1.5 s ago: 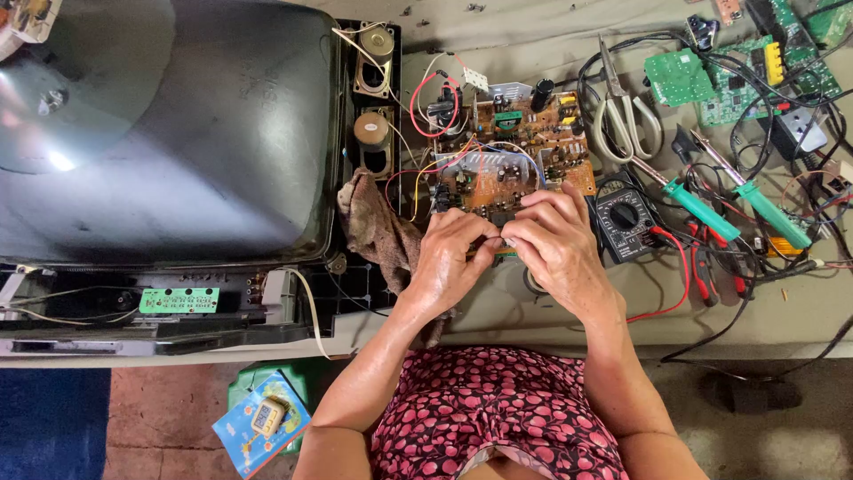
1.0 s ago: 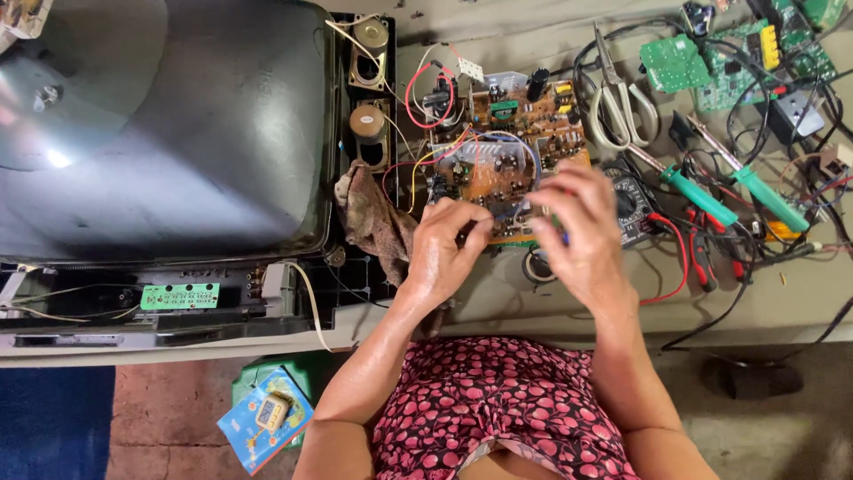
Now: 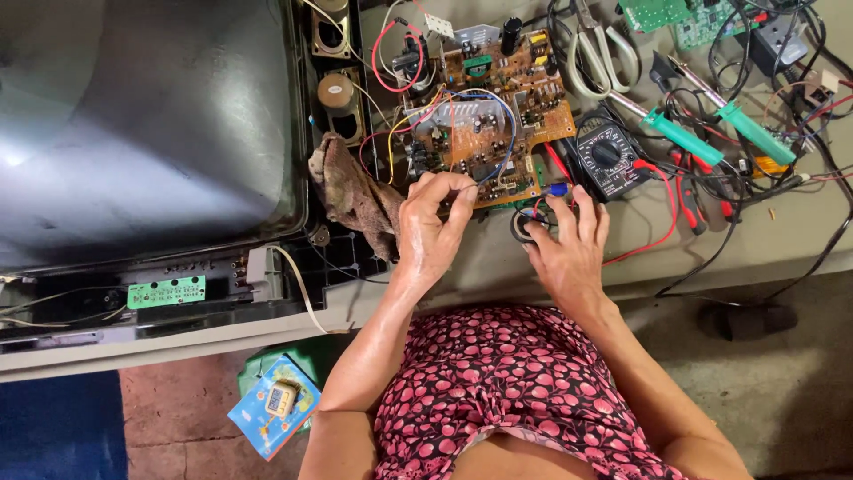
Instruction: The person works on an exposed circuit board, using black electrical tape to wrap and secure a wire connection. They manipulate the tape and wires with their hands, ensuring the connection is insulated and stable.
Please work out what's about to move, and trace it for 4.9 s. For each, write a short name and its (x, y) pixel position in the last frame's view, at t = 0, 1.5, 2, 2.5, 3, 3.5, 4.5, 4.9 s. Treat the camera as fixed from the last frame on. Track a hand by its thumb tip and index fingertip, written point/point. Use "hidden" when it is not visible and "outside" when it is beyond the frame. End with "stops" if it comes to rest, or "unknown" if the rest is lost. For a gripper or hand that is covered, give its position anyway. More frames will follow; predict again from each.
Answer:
roll of black electrical tape: (526, 225) (501, 134) (500, 132) (497, 150) (488, 144) (485, 137) (484, 147) (484, 139)
thin blue wire: (513, 123) (492, 76) (499, 83) (498, 81) (484, 81) stops
left hand: (470, 189)/(473, 197) (445, 125)/(461, 132) (467, 141)/(477, 143) (468, 148)/(476, 154) (448, 144)/(460, 154) (448, 147)/(453, 161) (446, 153)/(453, 165) (445, 157)/(453, 169)
right hand: (530, 240)/(532, 228) (506, 159)/(508, 131) (488, 159)/(507, 100) (512, 151)/(503, 134) (508, 161)/(507, 129) (499, 158)/(504, 106) (493, 156)/(493, 129) (493, 153)/(496, 110)

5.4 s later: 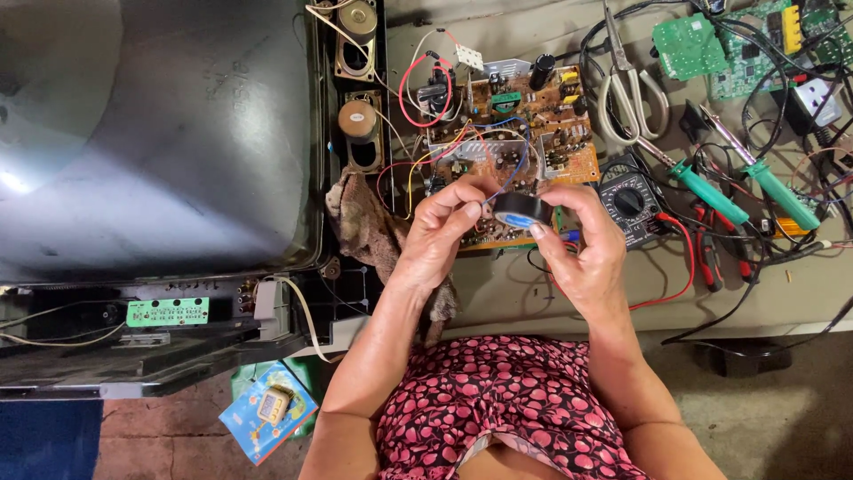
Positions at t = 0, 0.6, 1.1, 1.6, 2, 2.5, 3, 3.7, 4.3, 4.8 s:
roll of black electrical tape: (521, 211) (531, 222) (523, 217) (512, 212) (524, 206) (527, 211) (521, 207) (539, 206) (540, 210) (610, 207)
thin blue wire: (524, 152) (537, 159) (536, 157) (530, 143) (538, 138) (541, 145) (543, 137) (550, 139) (541, 130) (538, 150)
left hand: (474, 209)/(482, 218) (501, 235)/(505, 238) (498, 229)/(500, 235) (486, 209)/(497, 210) (487, 200)/(496, 203) (492, 213)/(503, 217) (486, 200)/(499, 206) (497, 206)/(509, 213) (484, 190)/(496, 197) (478, 212)/(488, 215)
right hand: (535, 222)/(545, 196) (530, 233)/(541, 193) (537, 230)/(555, 180) (525, 237)/(542, 182) (525, 233)/(542, 180) (548, 215)/(524, 199) (543, 207)/(539, 176) (539, 195)/(534, 189) (536, 203)/(522, 209) (589, 205)/(561, 222)

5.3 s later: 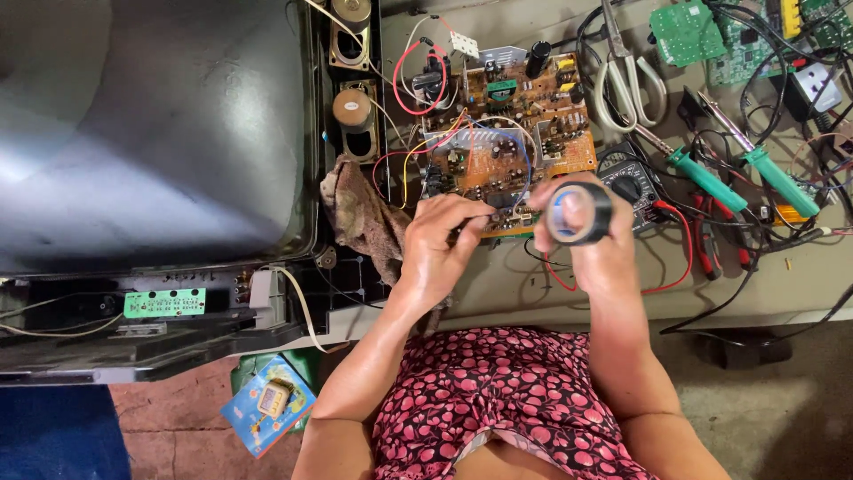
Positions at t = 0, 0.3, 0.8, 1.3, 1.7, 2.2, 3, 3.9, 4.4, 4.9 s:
roll of black electrical tape: (577, 213) (543, 214) (516, 208) (495, 203) (501, 191) (496, 197) (503, 196) (503, 206) (505, 210) (503, 198)
left hand: (478, 223)/(491, 217) (495, 229)/(499, 207) (517, 246)/(498, 181) (478, 193)/(482, 162) (488, 210)/(475, 166) (477, 201)/(475, 163) (492, 223)/(485, 183) (494, 226)/(485, 194) (491, 233)/(489, 198) (503, 234)/(490, 206)
right hand: (566, 201)/(542, 197) (548, 194)/(538, 188) (531, 200)/(510, 187) (506, 238)/(512, 215) (514, 219)/(522, 195) (514, 220)/(515, 206) (513, 221)/(511, 212) (513, 231)/(510, 226) (516, 232)/(512, 228) (515, 219)/(503, 211)

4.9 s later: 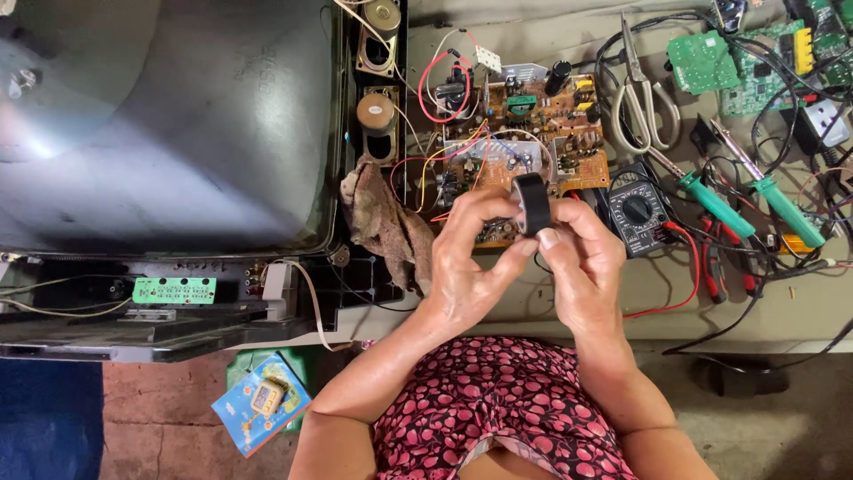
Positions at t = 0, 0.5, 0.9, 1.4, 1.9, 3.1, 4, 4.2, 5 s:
roll of black electrical tape: (530, 204) (530, 214) (531, 227) (529, 232) (528, 231) (506, 231) (496, 232) stops
left hand: (529, 238)/(519, 210) (508, 236)/(518, 223) (506, 239)/(518, 235) (513, 249)/(521, 247) (513, 254)/(519, 243) (512, 266)/(505, 247) (500, 265)/(493, 242) (500, 272)/(496, 244) (490, 249)/(498, 249)
right hand: (539, 226)/(528, 217) (567, 222)/(565, 195) (544, 231)/(543, 199) (541, 238)/(539, 205) (541, 236)/(538, 200) (542, 241)/(527, 208) (531, 245)/(523, 208) (542, 225)/(525, 209) (516, 241)/(495, 212)

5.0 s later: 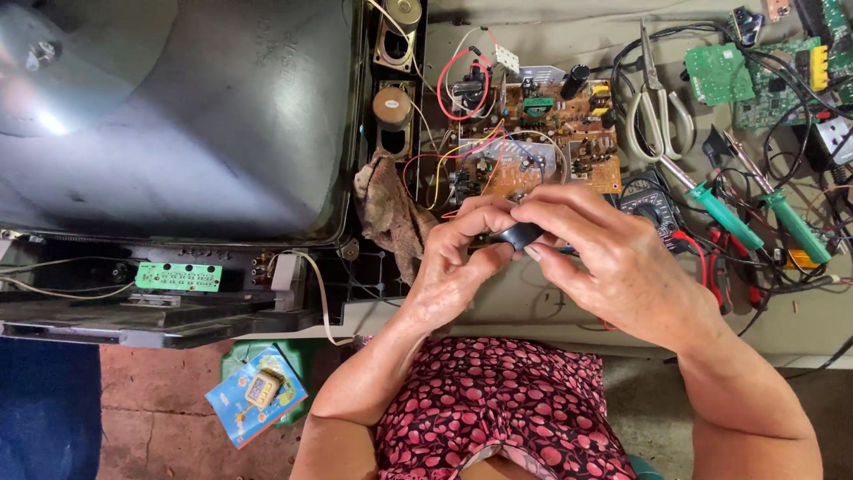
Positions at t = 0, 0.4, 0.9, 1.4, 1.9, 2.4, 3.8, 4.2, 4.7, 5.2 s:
roll of black electrical tape: (516, 237) (512, 241) (514, 246) (517, 243) (515, 242) (526, 234) (539, 241) (534, 239) (531, 240) (527, 245)
left hand: (511, 250)/(519, 250) (509, 248)/(511, 248) (508, 259)/(511, 254) (508, 260)/(517, 247) (501, 262)/(524, 245) (509, 255)/(535, 237) (506, 248)/(523, 231) stops
right hand: (538, 242)/(519, 212) (534, 244)/(512, 218) (531, 254)/(512, 223) (534, 251)/(514, 220) (534, 254)/(515, 220) (546, 242)/(525, 210) (562, 259)/(558, 235) (570, 249)/(563, 226) (552, 256)/(553, 223) (551, 258)/(545, 232)

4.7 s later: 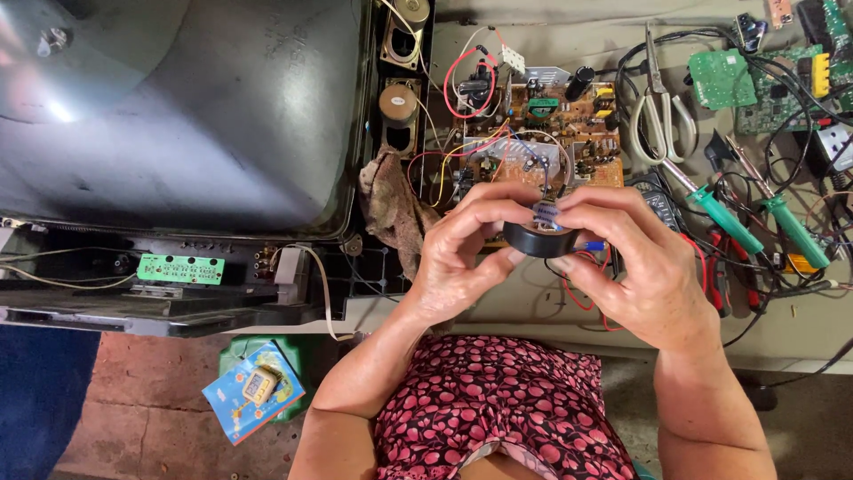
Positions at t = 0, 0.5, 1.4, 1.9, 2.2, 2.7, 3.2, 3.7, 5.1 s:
roll of black electrical tape: (540, 235) (535, 239) (535, 240) (540, 229) (538, 229) (540, 215) (532, 221) (525, 243) (522, 245)
left hand: (523, 249)/(532, 219) (513, 254)/(534, 221) (509, 250)/(536, 213) (515, 245)/(526, 189) (509, 238)/(531, 194) (525, 239)/(516, 221) (536, 249)/(533, 240) (535, 264)/(525, 252) (519, 268)/(520, 253)
right hand: (559, 252)/(562, 218) (559, 253)/(553, 227) (550, 257)/(548, 231) (551, 253)/(552, 230) (550, 253)/(551, 230) (545, 244)/(562, 229) (570, 231)/(557, 199) (563, 232)/(537, 221) (541, 252)/(513, 216)

